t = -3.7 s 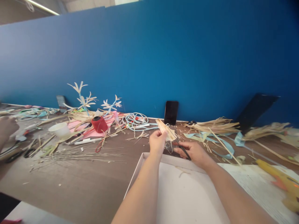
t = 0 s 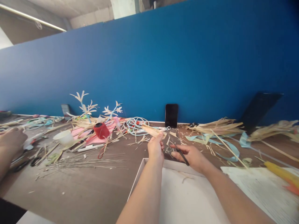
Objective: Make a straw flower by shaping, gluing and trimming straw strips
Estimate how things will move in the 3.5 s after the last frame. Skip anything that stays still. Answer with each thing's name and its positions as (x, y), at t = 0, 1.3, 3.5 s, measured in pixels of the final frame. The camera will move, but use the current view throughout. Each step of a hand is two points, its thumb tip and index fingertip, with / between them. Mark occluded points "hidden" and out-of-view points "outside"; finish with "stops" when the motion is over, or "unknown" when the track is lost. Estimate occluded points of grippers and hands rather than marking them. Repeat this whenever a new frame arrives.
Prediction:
black-handled scissors: (176, 151) (188, 139) (179, 152)
left hand: (163, 132)/(160, 135) (169, 135)/(168, 138) unknown
right hand: (172, 155)/(169, 146) (180, 143)/(179, 136) (175, 158)/(172, 149)

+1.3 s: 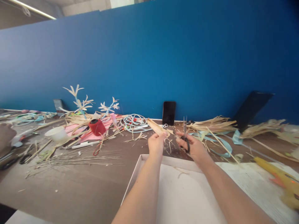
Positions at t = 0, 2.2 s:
black-handled scissors: (185, 136) (176, 149)
right hand: (177, 140)/(177, 133) (172, 154)/(169, 145)

